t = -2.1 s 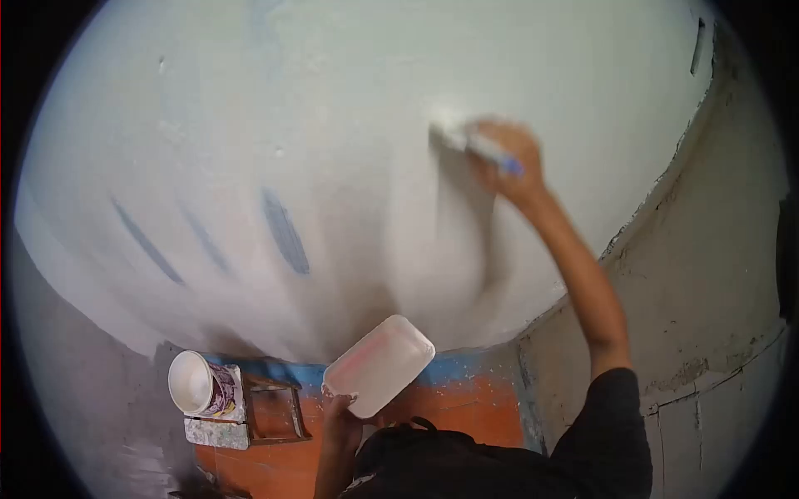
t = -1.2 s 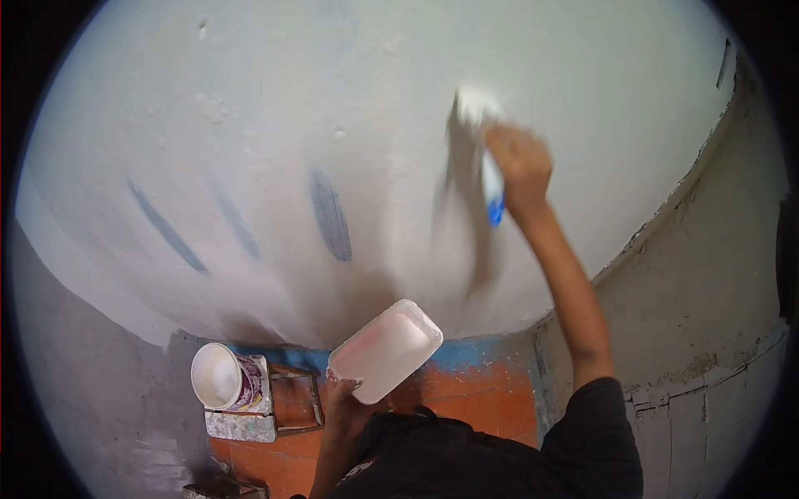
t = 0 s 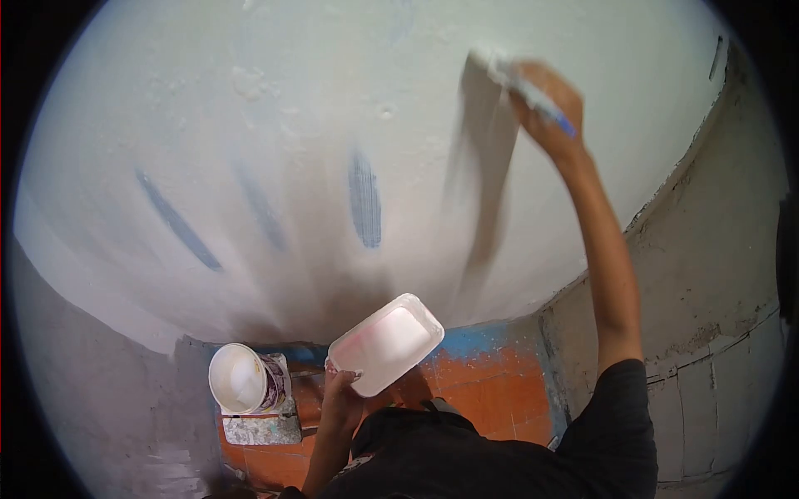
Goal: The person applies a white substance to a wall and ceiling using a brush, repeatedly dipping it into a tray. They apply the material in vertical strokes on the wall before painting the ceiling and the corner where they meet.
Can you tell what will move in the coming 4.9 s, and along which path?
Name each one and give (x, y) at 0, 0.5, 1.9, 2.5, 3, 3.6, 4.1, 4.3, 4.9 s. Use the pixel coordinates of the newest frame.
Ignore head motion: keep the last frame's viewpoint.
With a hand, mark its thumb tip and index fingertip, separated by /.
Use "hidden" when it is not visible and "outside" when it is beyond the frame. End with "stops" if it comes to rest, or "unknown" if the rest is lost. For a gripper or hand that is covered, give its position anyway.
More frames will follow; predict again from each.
paintbrush with blue-tipped handle: (524, 89) (440, 242) (417, 256) (423, 306) (483, 295) (490, 223) (289, 113) (301, 212) (305, 214)
pinkish-white paint tray: (386, 344) (376, 352) (362, 344) (381, 344) (411, 352) (399, 367) (314, 351) (298, 349) (287, 355)
left hand: (355, 374)/(355, 343) (347, 380)/(348, 351) (330, 371)/(330, 346) (369, 370)/(359, 340) (396, 384)/(381, 356) (376, 404)/(364, 368) (291, 382)/(291, 353) (274, 378)/(277, 351) (263, 382)/(269, 354)
right hand: (511, 84)/(510, 70) (446, 242)/(435, 229) (423, 259)/(415, 242) (409, 317)/(411, 307) (459, 299)/(458, 286) (460, 227)/(461, 209) (294, 98)/(273, 83) (308, 201)/(287, 188) (312, 203)/(295, 189)

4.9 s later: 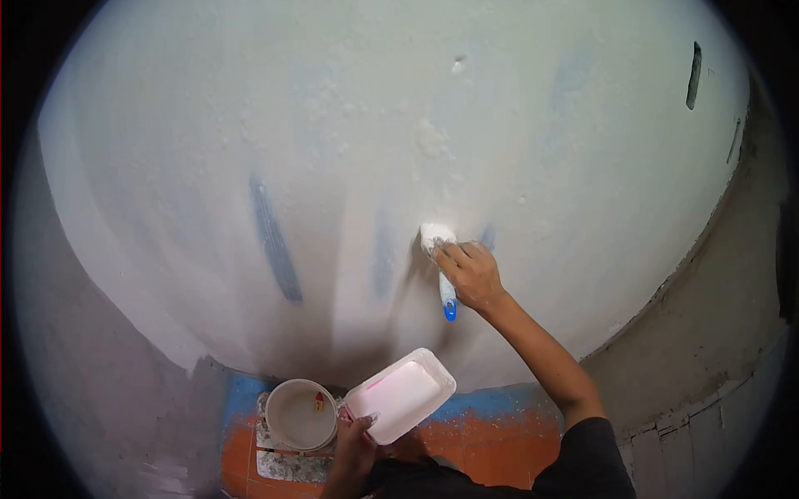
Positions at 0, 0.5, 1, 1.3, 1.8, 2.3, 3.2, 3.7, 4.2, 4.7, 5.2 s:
paintbrush with blue-tipped handle: (444, 269) (478, 129) (474, 65) (406, 257) (419, 153) (420, 176) (420, 240) (409, 296) (377, 344) (363, 277) (356, 362)
pinkish-white paint tray: (399, 395) (399, 400) (387, 407) (381, 417) (382, 431) (391, 445) (319, 463) (309, 465) (305, 462) (300, 462) (290, 456)
left hand: (375, 420)/(373, 394) (370, 425)/(370, 396) (361, 433)/(357, 404) (359, 446)/(352, 419) (362, 462)/(351, 434) (375, 480)/(358, 454) (291, 490)/(288, 461) (278, 487)/(279, 462) (275, 484)/(276, 460) (272, 485)/(274, 459) (264, 480)/(264, 455)
right hand: (452, 260)/(439, 245) (483, 128)/(468, 110) (473, 79)/(459, 56) (413, 247)/(396, 233) (431, 145)/(415, 123) (426, 183)/(409, 160) (428, 234)/(413, 211) (407, 293)/(399, 279) (381, 336)/(370, 325) (369, 271)/(353, 254) (335, 367)/(335, 349)

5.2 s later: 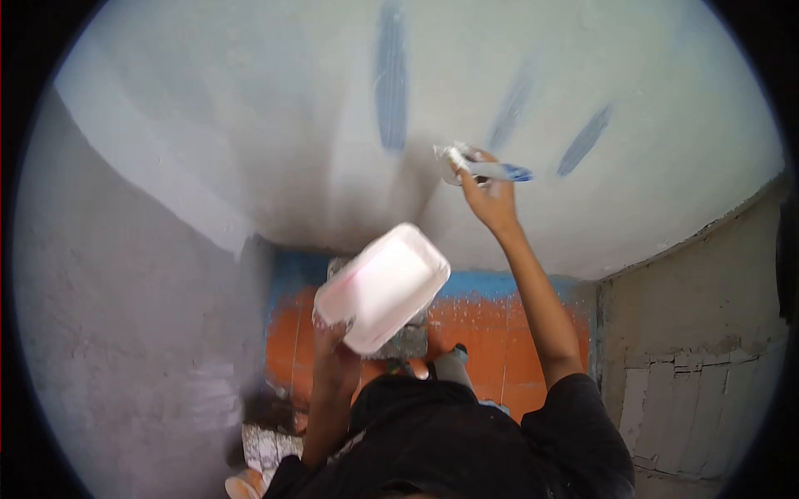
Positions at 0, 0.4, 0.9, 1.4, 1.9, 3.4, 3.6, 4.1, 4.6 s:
paintbrush with blue-tipped handle: (482, 168) (437, 256) (479, 256) (490, 243) outside outside (349, 129) (330, 38) (300, 14)
pinkish-white paint tray: (382, 288) (378, 293) (387, 301) (363, 310) (297, 320) (279, 299) (280, 300) (274, 292) (231, 278)
left hand: (344, 326)/(338, 294) (357, 323)/(348, 288) (362, 333)/(350, 304) (333, 347)/(324, 309) (256, 359)/(255, 314) (250, 341)/(250, 305) (250, 341)/(251, 306) (240, 323)/(249, 296) (203, 304)/(210, 280)
right hand: (457, 172)/(458, 154) (411, 265)/(417, 250) (447, 251)/(449, 238) (466, 230)/(476, 224) outside outside (353, 123)/(338, 109) (339, 32)/(322, 17) (299, 14)/outside

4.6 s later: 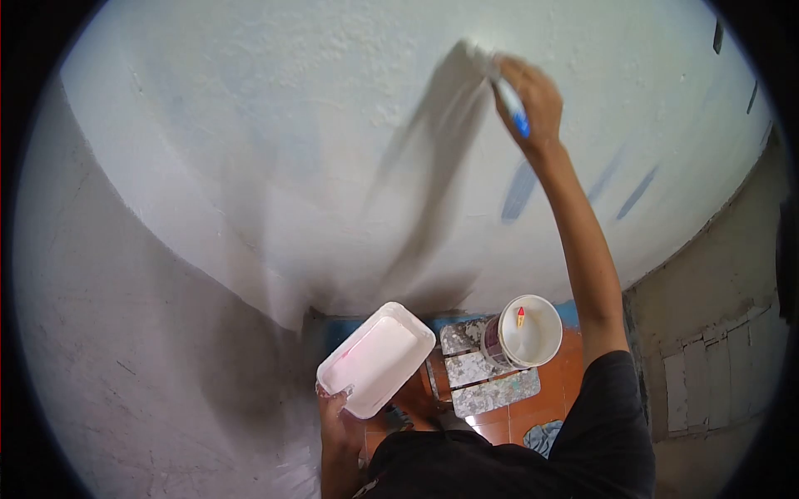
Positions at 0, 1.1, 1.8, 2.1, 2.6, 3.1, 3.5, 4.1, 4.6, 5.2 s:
paintbrush with blue-tipped handle: (499, 85) (416, 208) (404, 168) (421, 96) (398, 76) (343, 171) (317, 111) (292, 77) (268, 28) (272, 22)
pinkish-white paint tray: (376, 359) (324, 342) (317, 328) (315, 328) (290, 319) (249, 305) (250, 318) (239, 317) (225, 290) (224, 288)
left hand: (346, 395)/(339, 365) (285, 376)/(284, 347) (280, 367)/(279, 337) (277, 368)/(277, 338) (253, 354)/(252, 325) (214, 335)/(219, 309) (215, 350)/(219, 323) (204, 350)/(211, 325) (192, 322)/(197, 301) (191, 319)/(195, 300)
right hand: (495, 84)/(493, 62) (419, 200)/(409, 185) (407, 160)/(396, 142) (425, 91)/(415, 67) (399, 70)/(390, 47) (350, 167)/(336, 153) (322, 105)/(308, 89) (297, 69)/(281, 55) (274, 23)/(260, 10) (277, 18)/(266, 3)

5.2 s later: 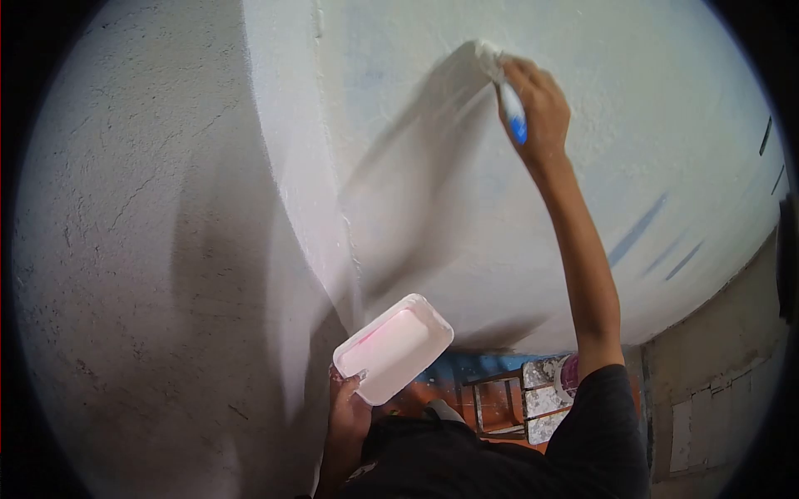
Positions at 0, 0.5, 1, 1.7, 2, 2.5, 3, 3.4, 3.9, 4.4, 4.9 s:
paintbrush with blue-tipped handle: (504, 91) (483, 101) (448, 266) (478, 254) (538, 160) (510, 203) (485, 231) (536, 81) (518, 171) (485, 247) (477, 198)
right hand: (509, 88)/(500, 61) (477, 99)/(474, 80) (453, 262)/(444, 251) (483, 251)/(472, 237) (538, 152)/(530, 127) (512, 199)/(505, 178) (491, 230)/(480, 213) (542, 81)/(530, 53) (517, 169)/(509, 145) (490, 246)/(475, 226) (482, 191)/(474, 171)

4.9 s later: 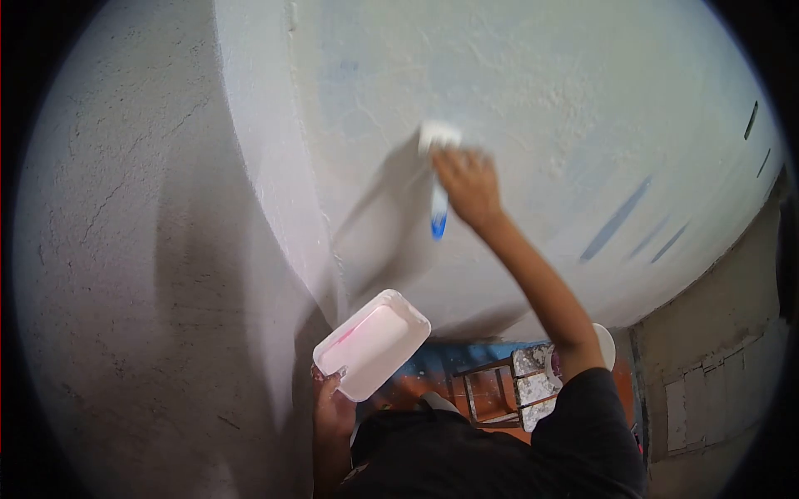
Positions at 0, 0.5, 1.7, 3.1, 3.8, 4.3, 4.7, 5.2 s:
paintbrush with blue-tipped handle: (439, 177) (446, 263) (466, 298) (391, 40) outside (381, 28) (360, 102) outside
pinkish-white paint tray: (372, 344) (368, 346) (386, 356) (391, 361) (387, 360) (390, 360) (387, 355) (390, 350)
left hand: (334, 374)/(330, 350) (337, 376)/(330, 352) (365, 386)/(351, 358) (371, 398)/(357, 370) (368, 399)/(359, 370) (366, 400)/(360, 367) (364, 396)/(361, 369) (364, 391)/(356, 356)
right hand: (445, 170)/(434, 149) (416, 267)/(415, 249) (449, 295)/(453, 288) (403, 41)/(382, 21) outside (391, 38)/(378, 23) (375, 94)/(352, 78) outside

